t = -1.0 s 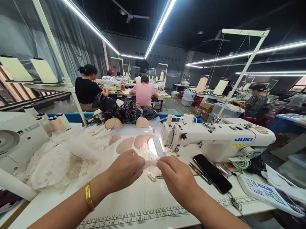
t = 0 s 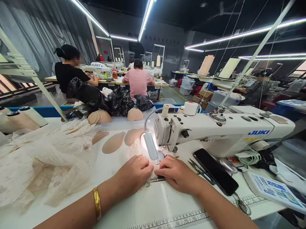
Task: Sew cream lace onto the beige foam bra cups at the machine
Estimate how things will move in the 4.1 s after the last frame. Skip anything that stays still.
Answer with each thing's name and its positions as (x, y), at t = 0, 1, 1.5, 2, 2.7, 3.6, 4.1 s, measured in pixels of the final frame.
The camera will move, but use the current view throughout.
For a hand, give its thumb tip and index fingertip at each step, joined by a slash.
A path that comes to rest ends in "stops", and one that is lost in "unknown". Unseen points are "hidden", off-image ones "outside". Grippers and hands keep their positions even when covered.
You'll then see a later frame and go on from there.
beige foam bra cup with cream lace: (152, 167) (153, 168) (153, 169) (152, 167) (130, 207) (140, 210) (151, 174)
left hand: (154, 170)/(152, 177) (158, 166)/(161, 170) (160, 162)/(160, 167) (157, 158)/(157, 162) (130, 194)/(136, 184) (141, 198)/(151, 191) (146, 186)/(156, 196)
right hand: (173, 171)/(163, 176) (171, 169)/(162, 168) (172, 165)/(163, 164) (172, 165)/(164, 165) (151, 217)/(157, 181) (162, 219)/(167, 176) (174, 166)/(165, 172)

